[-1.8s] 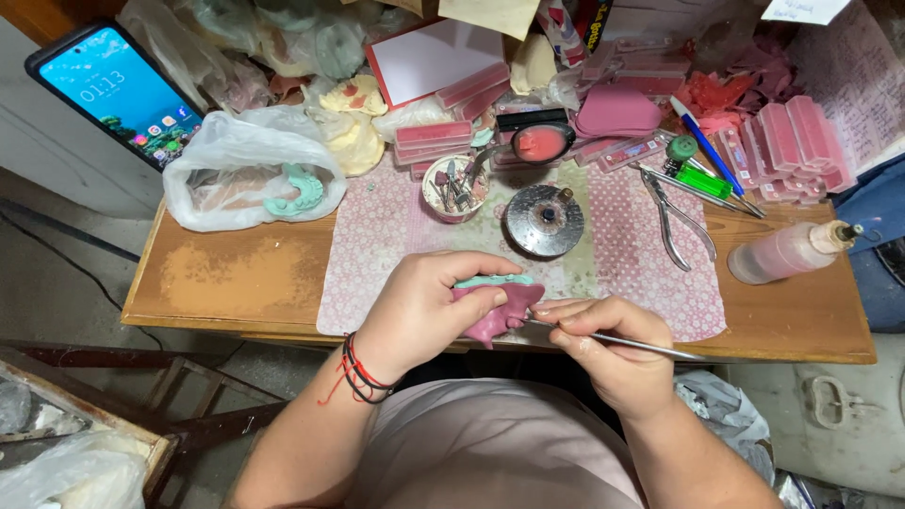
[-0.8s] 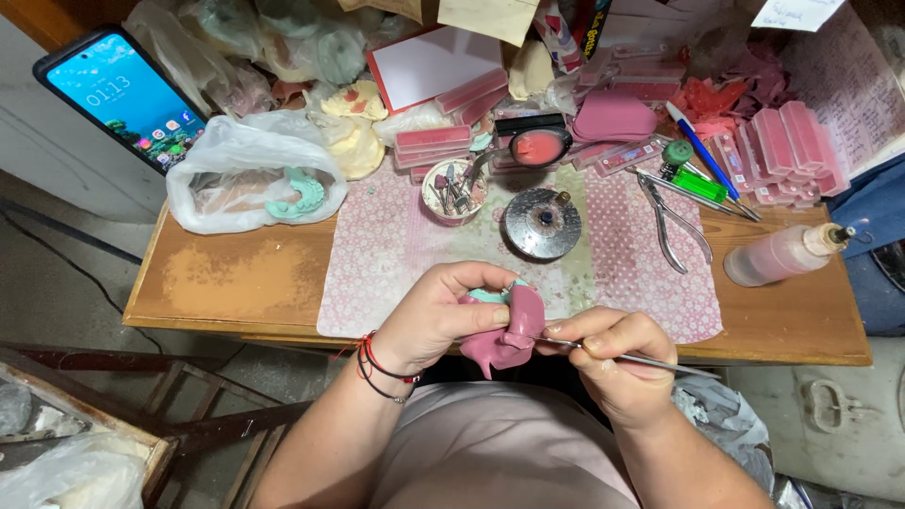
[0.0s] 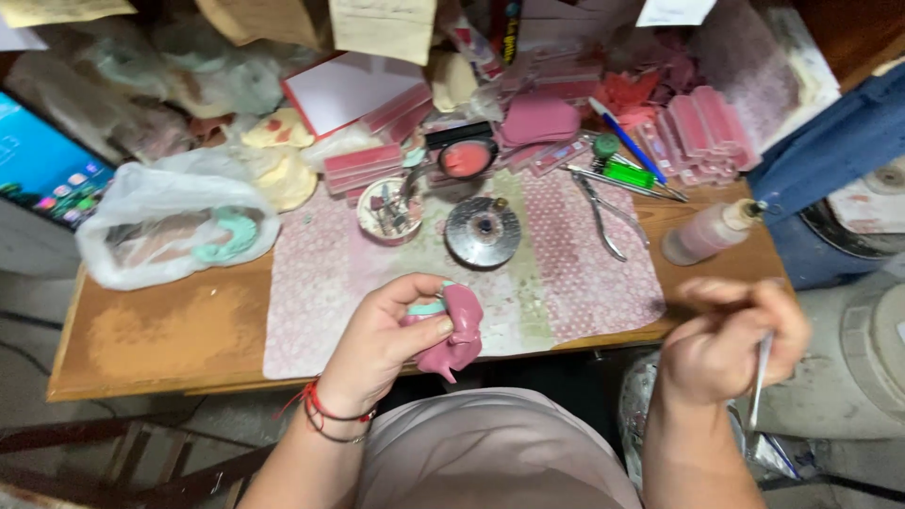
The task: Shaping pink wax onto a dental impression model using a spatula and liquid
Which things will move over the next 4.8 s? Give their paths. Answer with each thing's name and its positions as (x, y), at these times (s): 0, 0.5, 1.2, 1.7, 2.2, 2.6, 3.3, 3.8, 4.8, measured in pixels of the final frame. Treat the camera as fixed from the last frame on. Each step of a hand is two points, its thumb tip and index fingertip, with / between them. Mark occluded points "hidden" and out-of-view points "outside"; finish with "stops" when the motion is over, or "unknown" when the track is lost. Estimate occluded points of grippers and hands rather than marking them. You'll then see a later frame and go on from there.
teal dental model with pink wax: (451, 328) (456, 307) (456, 304) (453, 301) (479, 319) (482, 329) (487, 344) (492, 349) (473, 343)
metal wax spatula: (762, 365) (683, 310) (574, 351) (578, 361) (723, 288) (756, 325) (554, 337) (557, 332) (579, 362)
plastic alcohol torch bottle with brass nozzle: (710, 232) (668, 261) (528, 316) (531, 326) (712, 239) stops
left hand: (453, 326)/(452, 292) (458, 311)/(454, 266) (455, 310)/(432, 242) (454, 306)/(425, 241) (473, 318)/(474, 288) (475, 321)/(475, 306) (477, 335)/(480, 296) (491, 338)/(485, 294) (463, 334)/(484, 300)
right hand: (748, 300)/(713, 301) (648, 277)/(705, 275) (519, 346)/(575, 334) (528, 352)/(581, 345) (683, 253)/(738, 265) (754, 275)/(767, 293) (493, 329)/(501, 322) (517, 330)/(507, 302) (520, 350)/(537, 345)

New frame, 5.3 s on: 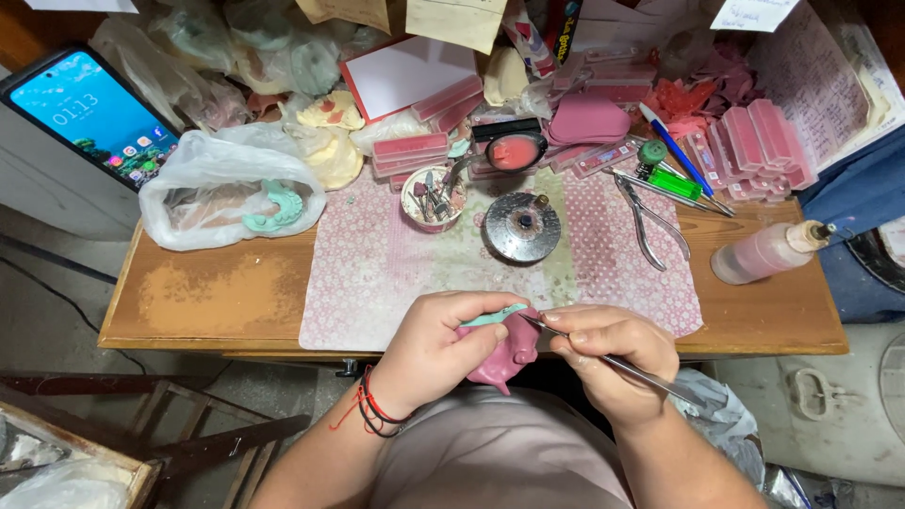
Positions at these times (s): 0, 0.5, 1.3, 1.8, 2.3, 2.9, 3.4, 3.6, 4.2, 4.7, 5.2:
teal dental model with pink wax: (506, 344) (509, 335) (506, 322) (514, 331) (508, 353) (500, 337) (495, 314) (503, 310) (516, 282) (502, 289) (507, 289)
metal wax spatula: (617, 362) (610, 376) (622, 370) (611, 342) (675, 322) (663, 337) (659, 307) (614, 323) (599, 354) (801, 318) (656, 338)
plastic alcohol torch bottle with brass nozzle: (766, 252) (766, 252) (766, 252) (766, 252) (766, 252) (766, 252) (766, 252) (766, 252) (766, 252) (766, 252) (618, 306)
left hand: (499, 331)/(520, 305) (505, 321)/(516, 297) (498, 311)/(507, 285) (506, 320)/(518, 287) (510, 339)/(524, 308) (507, 326)/(520, 288) (496, 313)/(511, 277) (501, 309)/(515, 273) (506, 283)/(484, 234) (496, 297)/(490, 241) (503, 287)/(498, 239)
right hand: (559, 351)/(575, 347) (554, 347)/(575, 350) (564, 344)/(580, 346) (540, 318)/(562, 309) (626, 288)/(649, 293) (647, 344)/(596, 351) (609, 291)/(603, 283) (561, 308)/(567, 296) (546, 312)/(593, 329) (782, 276)/(826, 303) (606, 329)/(662, 316)

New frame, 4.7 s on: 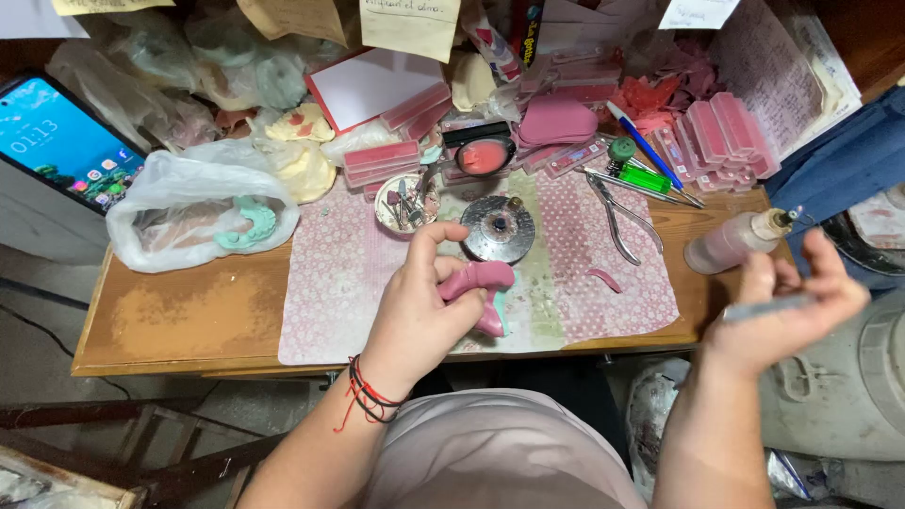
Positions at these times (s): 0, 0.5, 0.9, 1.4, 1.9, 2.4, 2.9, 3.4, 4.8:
teal dental model with pink wax: (481, 293) (487, 292) (480, 293) (481, 290) (493, 297) (499, 299) (492, 287) (492, 287) (488, 306)
metal wax spatula: (775, 304) (636, 332) (586, 347) (597, 347) (745, 279) (680, 357) (563, 376) (552, 378) (581, 371)
plastic alcohol torch bottle with brass nozzle: (735, 242) (596, 303) (541, 318) (552, 316) (734, 241) (727, 245) stops
left hand: (476, 301)/(466, 245) (482, 290)/(475, 243) (459, 259)/(467, 238) (470, 264)/(466, 238) (496, 305)/(489, 258) (494, 301)/(492, 253) (490, 296)/(483, 243) (488, 297)/(482, 247) (479, 311)/(474, 265)
right hand: (755, 264)/(798, 288) (588, 326)/(641, 310) (531, 348)/(584, 336) (548, 342)/(598, 337) (703, 253)/(766, 261) (678, 336)/(644, 298) (517, 344)/(527, 339) (506, 336)/(525, 344) (525, 344)/(529, 342)

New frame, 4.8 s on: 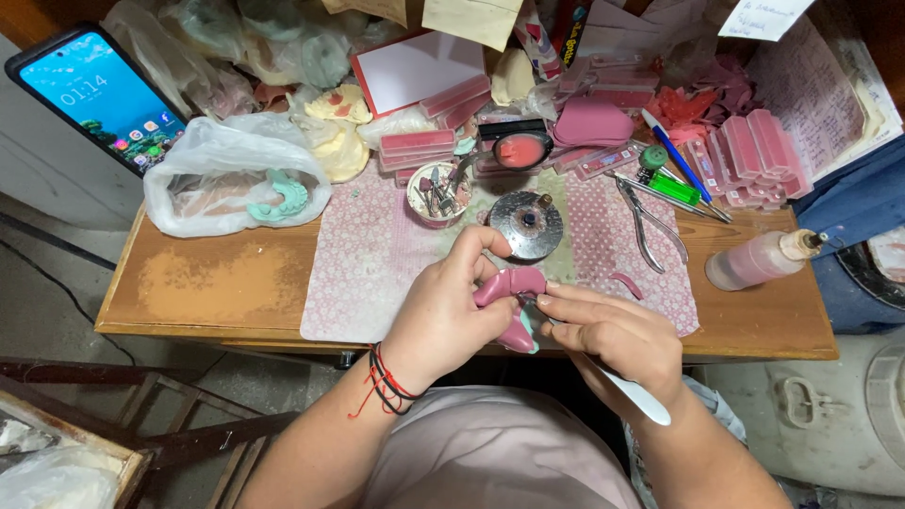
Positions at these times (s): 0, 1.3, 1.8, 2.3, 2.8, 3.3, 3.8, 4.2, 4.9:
teal dental model with pink wax: (513, 301) (511, 301) (511, 313) (512, 313) (496, 295) (506, 268) (517, 262) (516, 262) (520, 268)
metal wax spatula: (605, 370) (587, 374) (596, 380) (598, 372) (840, 376) (771, 300) (621, 363) (608, 363) (609, 363)
plastic alcohol torch bottle with brass nozzle: (759, 260) (759, 260) (759, 260) (759, 260) (759, 260) (761, 257) (585, 306) (568, 310) (566, 311)
left hand: (504, 305)/(503, 259) (507, 306)/(499, 264) (500, 315)/(501, 270) (496, 316)/(505, 273) (494, 297)/(506, 261) (502, 297)/(493, 241) (521, 304)/(503, 223) (517, 306)/(500, 233) (518, 308)/(507, 240)
right hand: (551, 340)/(554, 338) (541, 342)/(545, 340) (551, 349)/(559, 353) (553, 345)/(559, 349) (847, 319)/(839, 304) (732, 263)/(794, 278) (565, 337)/(623, 322) (553, 340)/(608, 331) (551, 339)/(606, 337)

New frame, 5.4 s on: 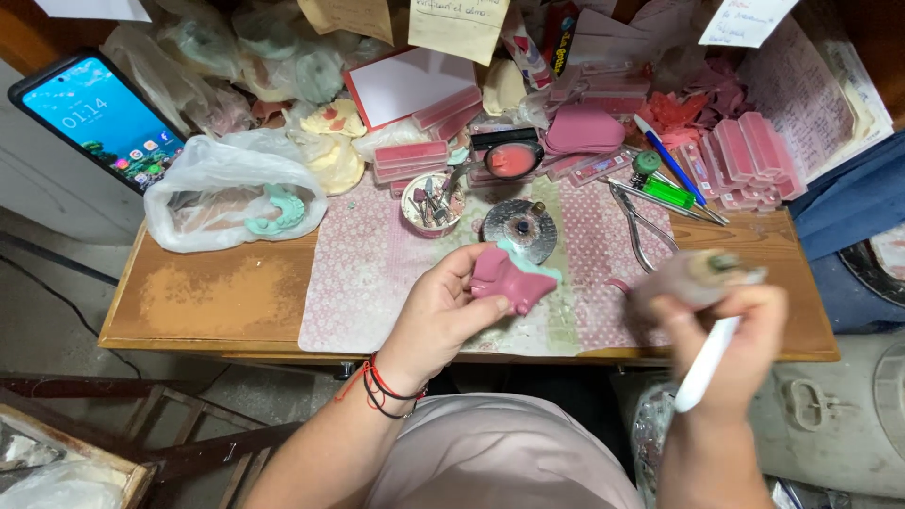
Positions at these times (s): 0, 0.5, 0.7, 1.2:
teal dental model with pink wax: (513, 279) (512, 307) stops
metal wax spatula: (717, 345) (809, 324) (787, 404) (592, 367)
plastic alcohol torch bottle with brass nozzle: (689, 284) (776, 274) (769, 270) (769, 270)
left hand: (505, 307)/(506, 257) (497, 313)/(510, 285) (498, 312)/(512, 288) (510, 308)/(515, 278)
right hand: (659, 306)/(725, 312) (778, 289)/(843, 294) (784, 357)/(753, 319) (552, 329)/(551, 312)

